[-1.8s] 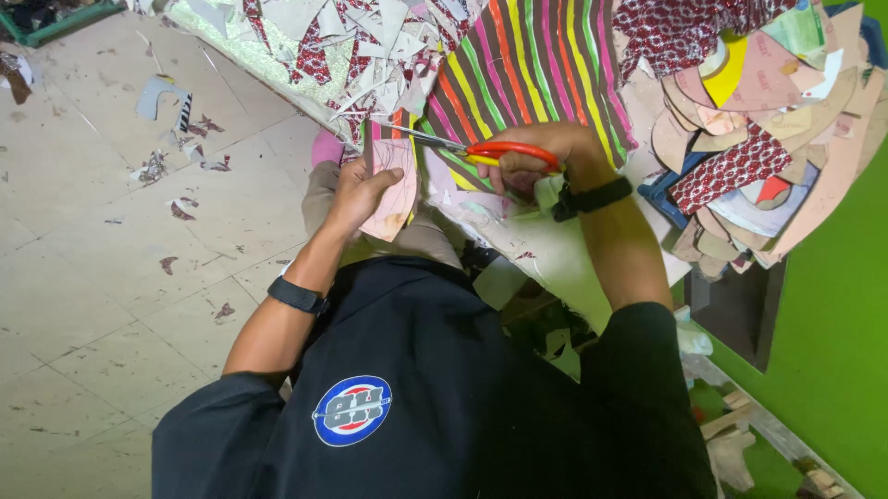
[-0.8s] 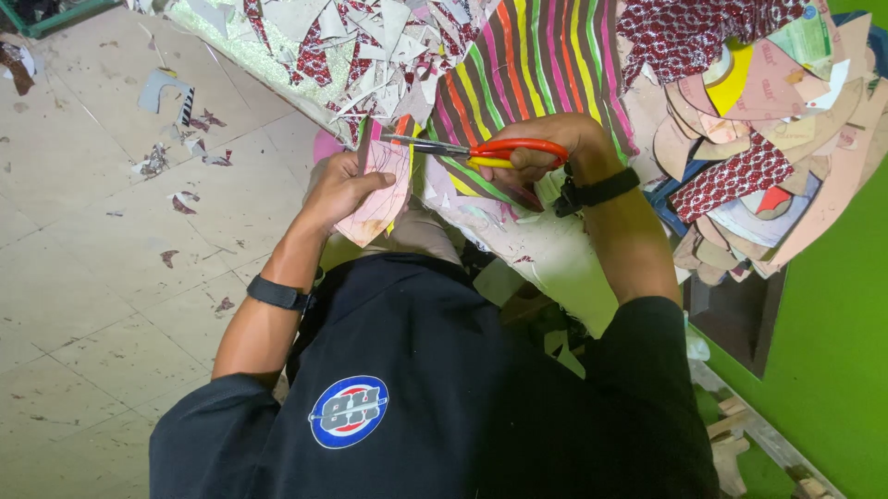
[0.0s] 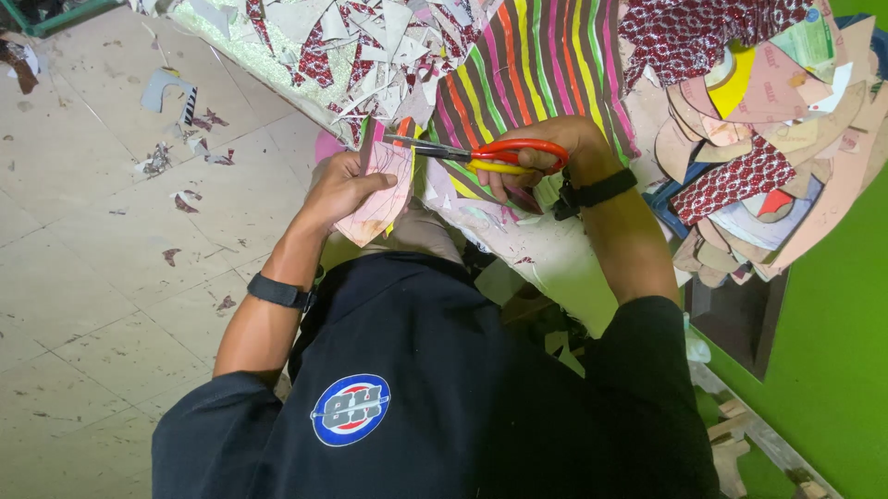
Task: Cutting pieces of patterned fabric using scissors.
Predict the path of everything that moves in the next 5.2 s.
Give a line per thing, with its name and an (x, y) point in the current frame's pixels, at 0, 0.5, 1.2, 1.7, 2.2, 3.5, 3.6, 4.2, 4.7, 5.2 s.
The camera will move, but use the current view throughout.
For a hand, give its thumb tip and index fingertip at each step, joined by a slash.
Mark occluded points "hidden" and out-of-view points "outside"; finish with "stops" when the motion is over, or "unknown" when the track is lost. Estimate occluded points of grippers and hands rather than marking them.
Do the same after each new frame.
orange and yellow handled scissors: (479, 157) (479, 157) (476, 155) (473, 158) (468, 161) (466, 166) stops
right hand: (528, 160)/(490, 188) (528, 159)/(495, 189) (514, 175)/(487, 185) (512, 172)/(485, 188) (506, 177)/(480, 189) (501, 190)/(474, 193) stops

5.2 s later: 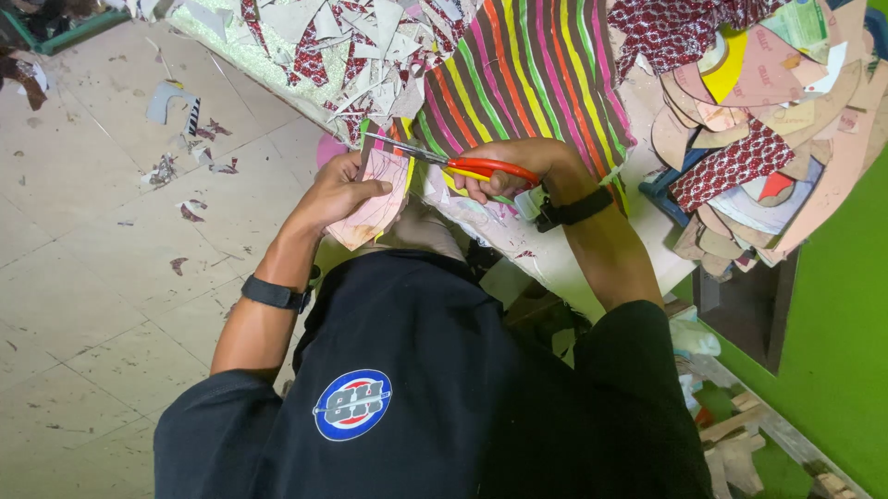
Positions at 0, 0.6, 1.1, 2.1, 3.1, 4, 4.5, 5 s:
orange and yellow handled scissors: (454, 162) (450, 164) (453, 167) (456, 166) (473, 177) (627, 262) (620, 316) (586, 296)
pink paper pattern template: (377, 200) (378, 201) (378, 202) (379, 201) (386, 203) (553, 173) (570, 211) (510, 230)
small striped fabric piece: (386, 139) (389, 140) (389, 142) (392, 143) (406, 146) (619, 209) (614, 282) (512, 288)
left hand: (388, 187)/(397, 175) (388, 191)/(397, 180) (389, 191)/(400, 180) (390, 191)/(398, 180) (402, 196)/(410, 182) (585, 226)/(599, 195) (592, 275)/(610, 242) (503, 203)/(507, 201)
right hand: (496, 187)/(466, 193) (487, 192)/(457, 190) (499, 190)/(462, 193) (504, 186)/(468, 196) (505, 210)/(482, 200) (574, 280)/(603, 263) (570, 330)/(586, 309) (541, 300)/(564, 300)

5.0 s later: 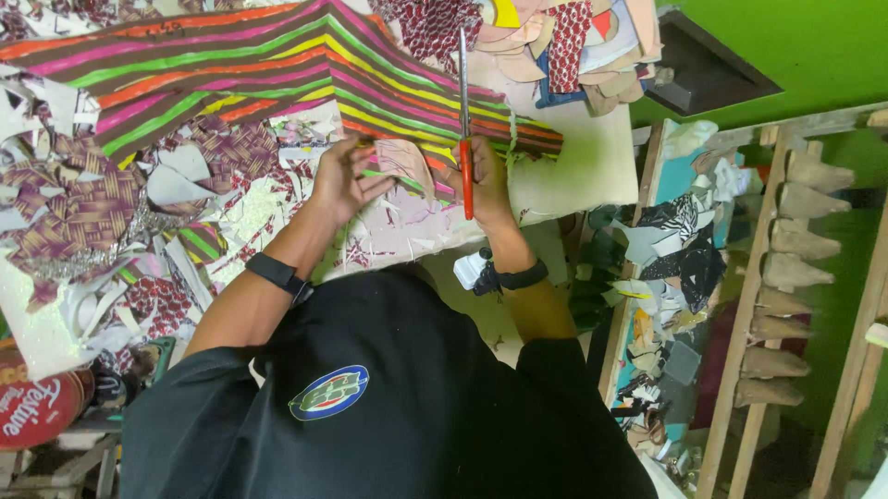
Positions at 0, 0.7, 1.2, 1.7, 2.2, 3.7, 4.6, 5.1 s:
orange and yellow handled scissors: (465, 136) (448, 134) (461, 173) (411, 218) (378, 224) (363, 214) stops
pink paper pattern template: (404, 162) hidden hidden (319, 146) stops
small striped fabric piece: (416, 180) (411, 165) (368, 215) (312, 218) (308, 210) (315, 211) stops
left hand: (353, 135)/(368, 139) (370, 152)/(407, 175) (374, 194)/(376, 204) (309, 212)/(312, 215) (305, 200)/(308, 199) (315, 193)/(324, 197) (323, 202)/(328, 202) (321, 203)/(326, 199)
right hand: (445, 170)/(458, 154) (426, 166)/(441, 147) (460, 199)/(461, 189) (419, 230)/(416, 233) (387, 235)/(385, 244) (381, 229)/(371, 236) (378, 235)/(368, 236) (385, 231)/(370, 240)

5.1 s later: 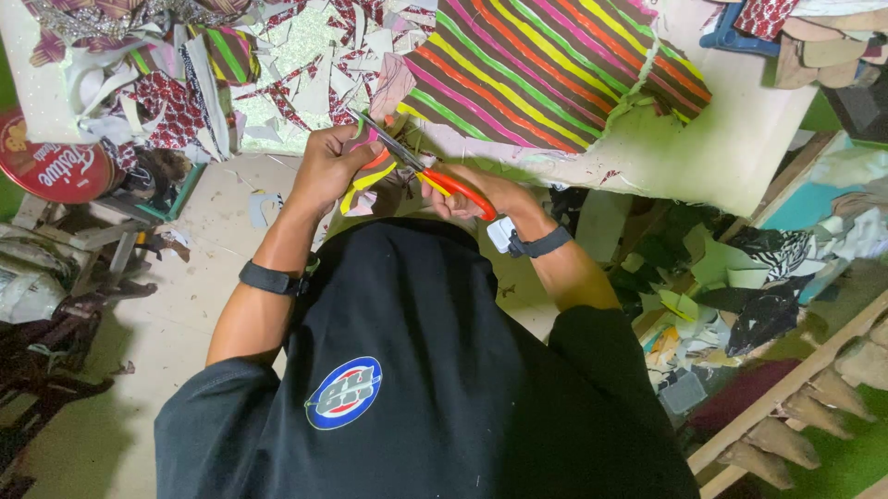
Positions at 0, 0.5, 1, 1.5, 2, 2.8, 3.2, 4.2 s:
orange and yellow handled scissors: (422, 171) (421, 172) (419, 172) (424, 164) (482, 108) (465, 85) (488, 130) (493, 174)
pink paper pattern template: (393, 85) (393, 85) (393, 85) (393, 85) (393, 85) (393, 85) (387, 101) (374, 136)
small striped fabric piece: (368, 162) (369, 167) (368, 170) (362, 166) (355, 116) (433, 123) (447, 160) (411, 180)
left hand: (378, 147)/(385, 141) (380, 152)/(385, 150) (380, 153)/(385, 154) (370, 146)/(376, 141) (346, 92)/(356, 89) (309, 71)/(316, 67) (296, 69)/(280, 38) (349, 115)/(340, 95)
right hand: (448, 206)/(428, 196) (457, 197)/(426, 197) (448, 197)/(425, 195) (463, 203)/(422, 188) (473, 144)/(476, 129) (440, 127)/(455, 104) (456, 163)/(475, 149) (445, 208)/(472, 170)

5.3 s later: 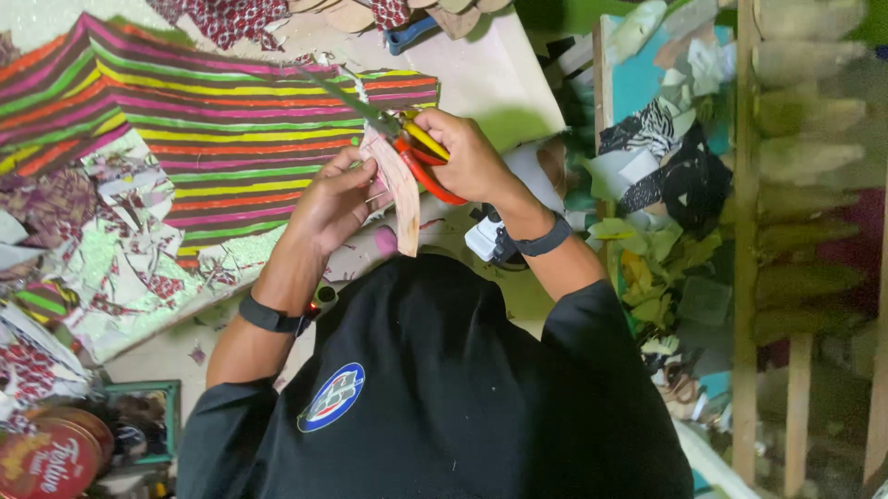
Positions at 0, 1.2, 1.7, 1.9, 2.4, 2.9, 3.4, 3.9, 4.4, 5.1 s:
orange and yellow handled scissors: (395, 134) (477, 37) (406, 35) (414, 25) (419, 28) (414, 34) (404, 39) (402, 62) (411, 48) (420, 43)
pink paper pattern template: (397, 187) (429, 104) (373, 114) (376, 109) (378, 103) (380, 100) (356, 107) (338, 99) (339, 80) (348, 81)
small striped fabric piece: (402, 146) (332, 75) (314, 94) (309, 95) (316, 92) (316, 89) (293, 86) (285, 84) (304, 81) (342, 88)
left hand: (368, 160)/(368, 158) (356, 98)/(348, 80) (344, 136)/(248, 61) (349, 124)/(238, 53) (357, 118)/(238, 49) (360, 131)/(237, 53) (341, 87)/(222, 47) (326, 83)/(221, 52) (343, 83)/(230, 35) (337, 73)/(290, 24)
right hand: (405, 164)/(407, 143) (449, 86)/(462, 71) (397, 94)/(407, 61) (397, 87)/(412, 61) (400, 78)/(417, 52) (398, 74)/(417, 51) (388, 92)/(400, 43) (397, 113)/(405, 72) (401, 91)/(406, 58) (418, 91)/(422, 53)

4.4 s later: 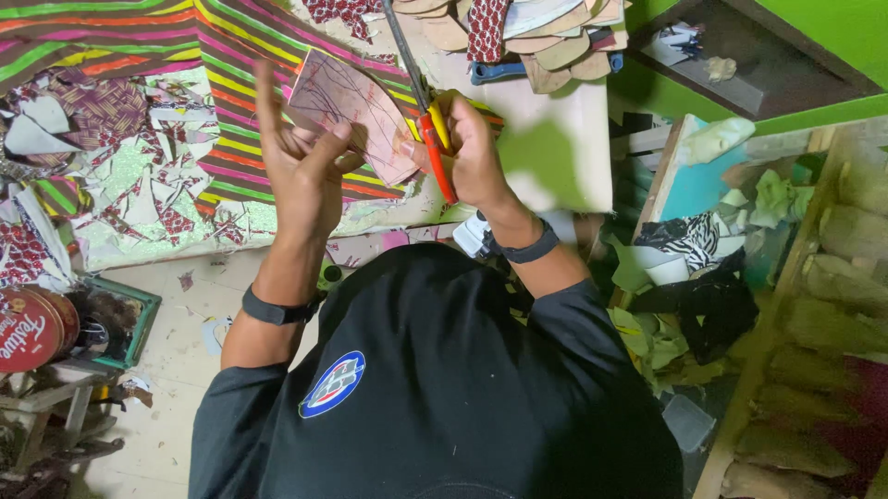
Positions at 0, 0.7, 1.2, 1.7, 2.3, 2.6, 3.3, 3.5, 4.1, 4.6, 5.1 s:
orange and yellow handled scissors: (426, 111) (437, 108) (443, 112) (454, 110) (476, 118) (472, 127) (480, 148) (501, 135) (480, 121) (461, 121) (452, 126)
pink paper pattern template: (355, 114) (368, 117) (364, 94) (366, 93) (353, 92) (351, 87) (353, 123) (365, 149) (381, 143) (384, 127) (388, 127)
small striped fabric piece: (308, 118) (344, 133) (359, 108) (358, 117) (357, 116) (360, 115) (352, 140) (354, 163) (362, 157) (327, 113) (320, 101)
left hand: (345, 131)/(250, 58) (343, 118)/(308, 65) (330, 99)/(278, 55) (332, 107)/(275, 56) (319, 105)/(264, 62) (317, 100)/(262, 61) (315, 134)/(244, 93) (322, 156)/(249, 119) (345, 135)/(294, 85) (358, 113)/(298, 57) (360, 139)/(336, 95)
right hand: (405, 147)/(418, 118) (422, 150)/(437, 117) (412, 167)/(438, 116) (415, 158)/(444, 104) (436, 144)/(457, 132) (432, 155)/(451, 141) (440, 177)/(454, 155) (468, 168)/(478, 136) (429, 165)/(456, 132) (419, 148)/(441, 143) (413, 149)/(440, 137)

